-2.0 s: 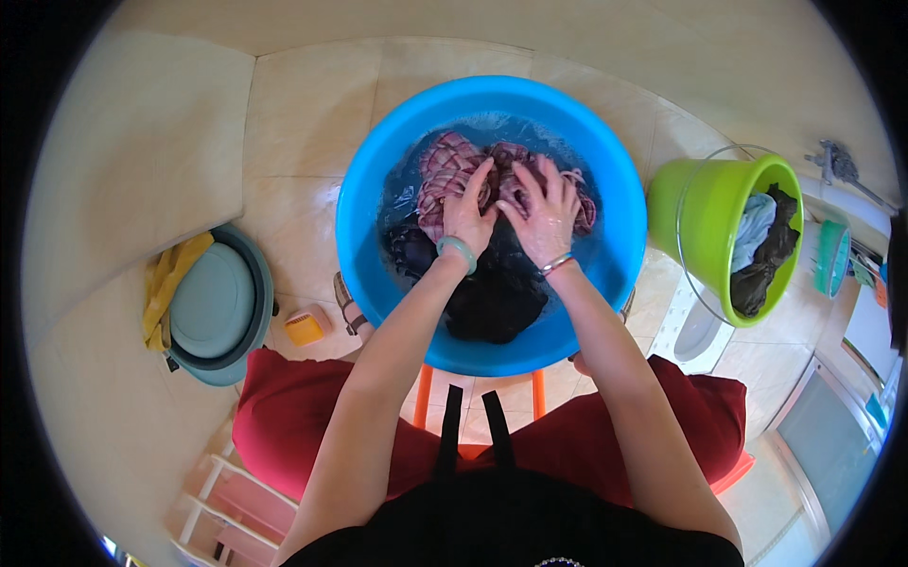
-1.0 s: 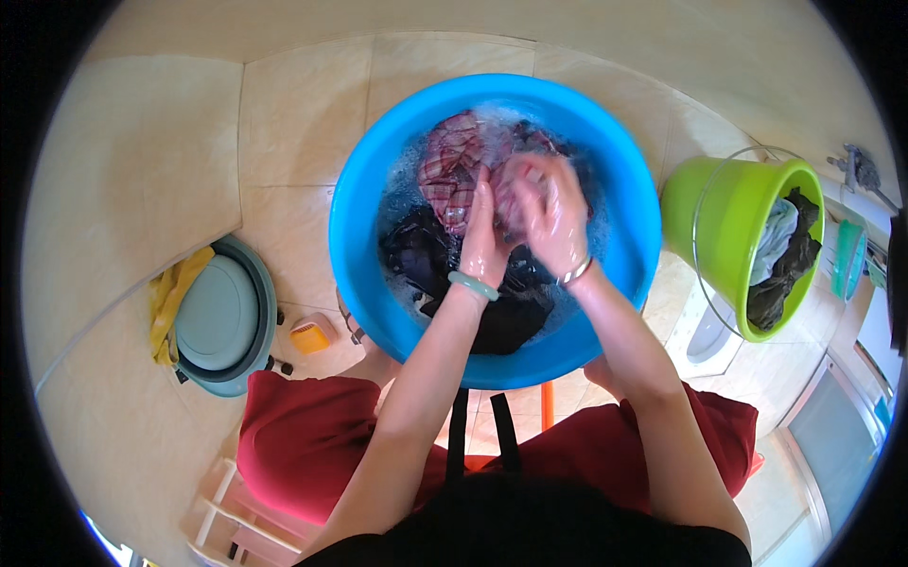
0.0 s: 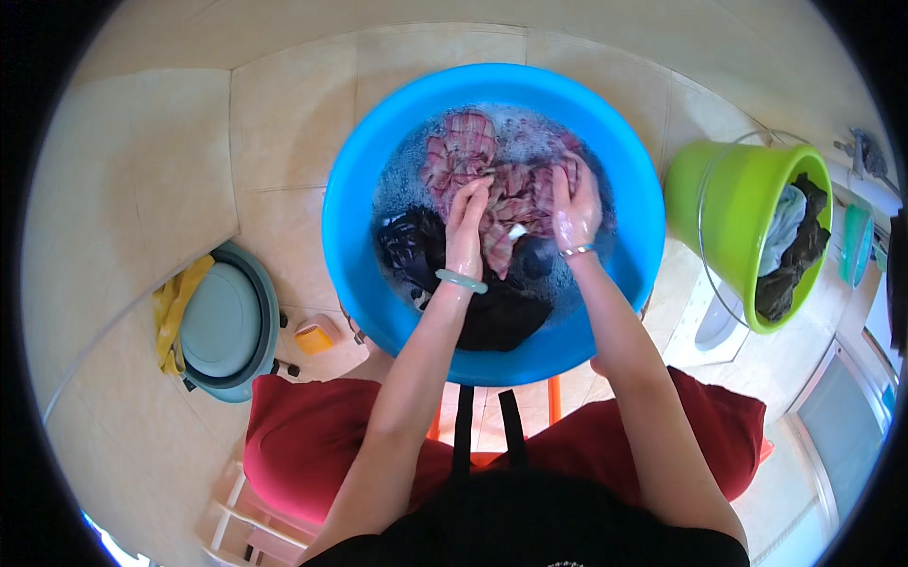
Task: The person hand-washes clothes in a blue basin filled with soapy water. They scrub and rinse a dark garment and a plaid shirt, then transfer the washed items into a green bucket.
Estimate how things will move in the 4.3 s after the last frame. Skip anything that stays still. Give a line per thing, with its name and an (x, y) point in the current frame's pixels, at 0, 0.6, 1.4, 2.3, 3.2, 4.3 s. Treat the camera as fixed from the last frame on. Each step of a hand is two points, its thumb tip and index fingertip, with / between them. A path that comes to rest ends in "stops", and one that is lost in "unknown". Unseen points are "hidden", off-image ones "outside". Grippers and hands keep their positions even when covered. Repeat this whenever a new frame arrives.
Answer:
pink plaid garment: (506, 191) (498, 162) (526, 222) (534, 204) (550, 194) (540, 269)
left hand: (487, 194)/(488, 180) (484, 181)/(491, 175) (475, 221)/(491, 209) (526, 238)/(551, 204) (520, 197)/(507, 173) (585, 333)/(560, 340)
right hand: (551, 173)/(557, 164) (515, 194)/(526, 188) (462, 258)/(477, 245) (552, 227)/(560, 208) (509, 265)/(511, 238) (550, 234)/(554, 196)

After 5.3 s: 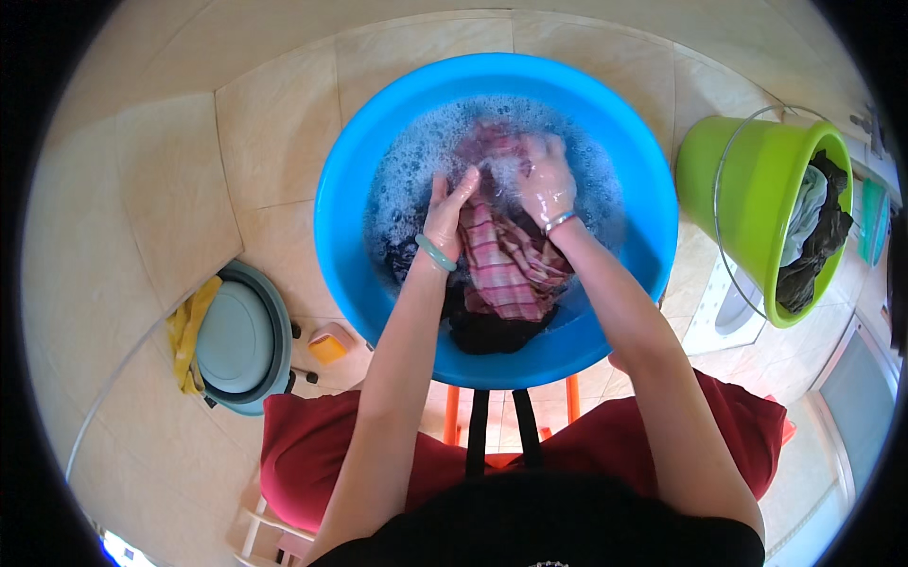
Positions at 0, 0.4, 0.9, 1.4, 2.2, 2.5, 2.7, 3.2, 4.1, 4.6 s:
pink plaid garment: (504, 238) (511, 225) (532, 238) (506, 224) (515, 224) (522, 231) (528, 234) (519, 253) (521, 218) (530, 253)
left hand: (470, 176)/(454, 167) (475, 204)/(503, 193) (470, 210)/(490, 199) (458, 180)/(452, 172) (474, 186)/(480, 158) (471, 223)/(478, 198) (471, 216)/(478, 194) (475, 193)/(482, 187) (460, 184)/(477, 165) (468, 221)/(475, 216)
right hand: (511, 173)/(519, 147) (457, 323)/(463, 304) (446, 255)/(467, 255) (542, 172)/(546, 146) (455, 324)/(467, 305) (435, 306)/(446, 297) (438, 281)/(460, 280) (530, 169)/(536, 177) (454, 279)/(467, 265) (427, 322)/(451, 325)

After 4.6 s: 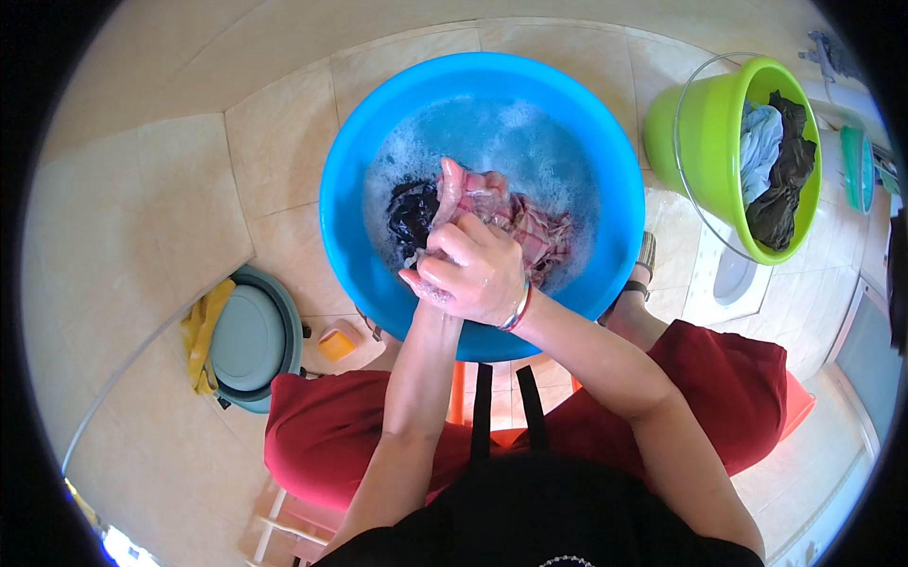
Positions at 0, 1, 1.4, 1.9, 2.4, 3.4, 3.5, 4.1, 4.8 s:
pink plaid garment: (505, 213) (497, 222) (485, 222) (503, 215) (508, 251) (548, 259) (554, 264) (521, 207) (513, 269)
left hand: (452, 195)/(458, 192) (467, 185)/(441, 151) (437, 148)/(455, 147) (450, 202)/(469, 202) (451, 205)/(461, 209) (611, 344)/(558, 161) (628, 366)/(577, 164) (425, 180)/(446, 165) (459, 265)/(490, 231)
right hand: (416, 271)/(436, 269) (513, 184)/(509, 154) (463, 193)/(466, 172) (417, 295)/(432, 282) (470, 223)/(485, 232) (515, 288)/(552, 174) (513, 286)/(547, 172) (584, 214)/(591, 151) (553, 366)/(558, 301)

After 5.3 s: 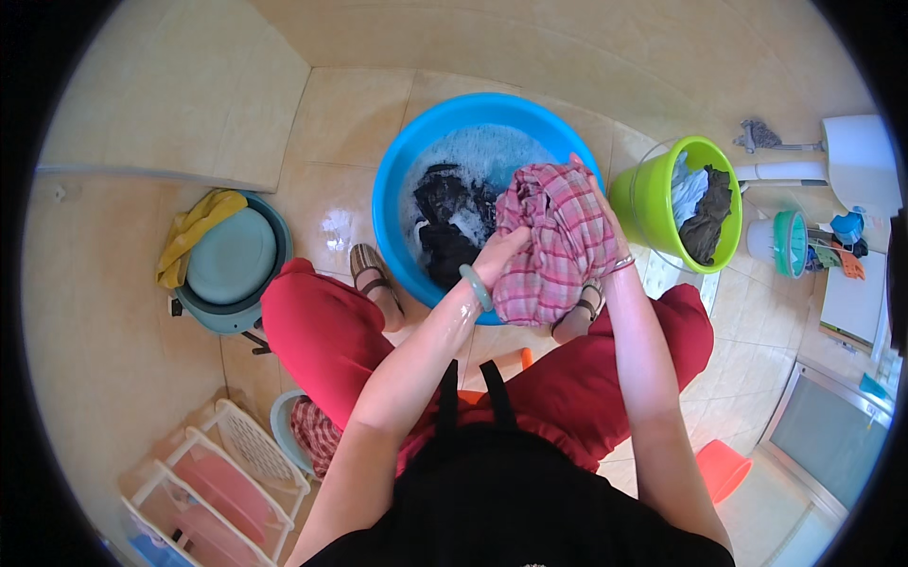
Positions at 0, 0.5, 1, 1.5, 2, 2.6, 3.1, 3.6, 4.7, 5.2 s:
pink plaid garment: (552, 238) (548, 244) (541, 233) (547, 230) (548, 250) (542, 261) (538, 246) (545, 201) (565, 250) (559, 249)
left hand: (528, 230)/(540, 225) (523, 249)/(509, 222) (571, 241)/(543, 198) (531, 198)/(553, 201) (544, 209)/(556, 201) (531, 217)/(527, 203) (527, 211)/(545, 223) (521, 181)/(558, 197) (542, 223)/(555, 236) (591, 262)/(560, 184)
right hand: (592, 176)/(565, 163) (547, 195)/(555, 184) (544, 175)/(543, 164) (607, 162)/(566, 155) (553, 194)/(539, 169) (544, 180)/(540, 195) (598, 145)/(581, 135) (532, 247)/(528, 239) (622, 190)/(570, 164) (562, 168)/(546, 174)

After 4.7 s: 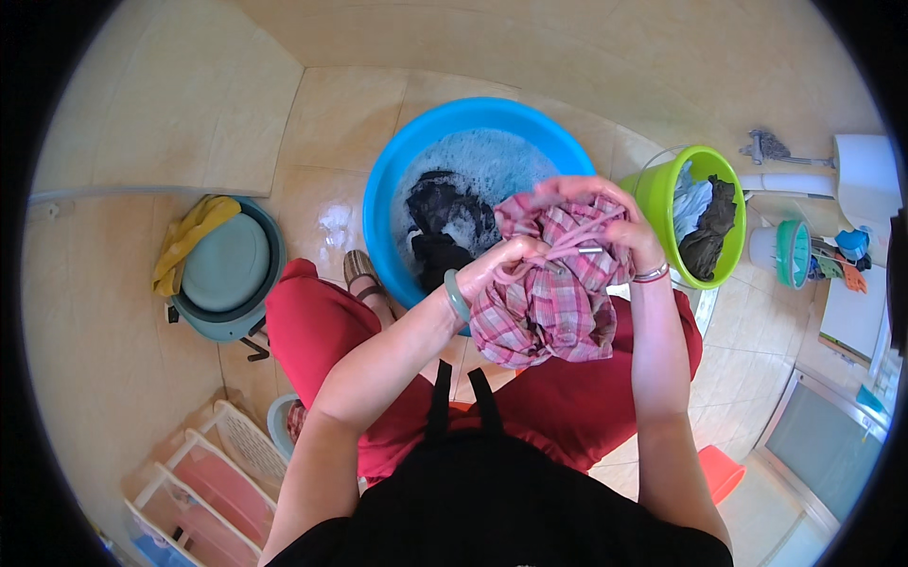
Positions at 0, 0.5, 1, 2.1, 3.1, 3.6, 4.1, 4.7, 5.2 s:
pink plaid garment: (553, 278) (549, 275) (533, 277) (520, 195) (548, 186) (477, 186) (500, 207) (556, 210) (710, 209)
left hand: (532, 245)/(547, 257) (579, 293)/(553, 203) (551, 287)/(544, 257) (504, 166)/(545, 157) (559, 266)/(542, 198) (478, 186)/(487, 182) (497, 192)/(491, 166) (530, 194)/(518, 162) (725, 201)/(711, 169)
right hand: (615, 223)/(561, 190) (555, 188)/(538, 194) (529, 188)/(521, 220) (518, 260)/(572, 185) (566, 193)/(538, 168) (539, 188)/(501, 185) (520, 220)/(529, 184) (620, 197)/(608, 165) (742, 217)/(743, 195)

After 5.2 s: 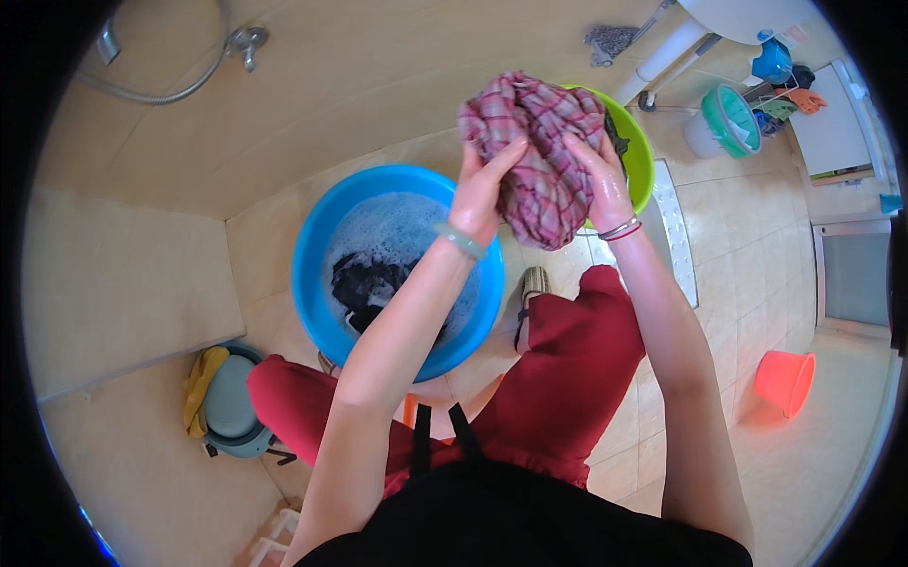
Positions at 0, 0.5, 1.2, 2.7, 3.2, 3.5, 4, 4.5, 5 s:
pink plaid garment: (536, 156) (562, 157) (552, 149) (559, 154) stops
dark garment: (372, 291) (372, 291) (372, 291) (404, 315) (388, 283) (391, 286) (377, 325) stops
left hand: (521, 142)/(505, 120) (567, 175)/(527, 126) (558, 208)/(552, 158) (387, 302)/(383, 291) (378, 291)/(363, 271) (379, 286)/(376, 272) (338, 233)/(369, 242) (165, 366)/(194, 326) (269, 544)/(263, 519)
right hand: (569, 137)/(571, 113) (569, 165)/(599, 136) (551, 187)/(568, 147) (419, 290)/(417, 285) (402, 254)/(404, 244) (400, 258)/(395, 246) (376, 221)/(375, 233) (203, 286)/(192, 307) (247, 478)/(251, 496)

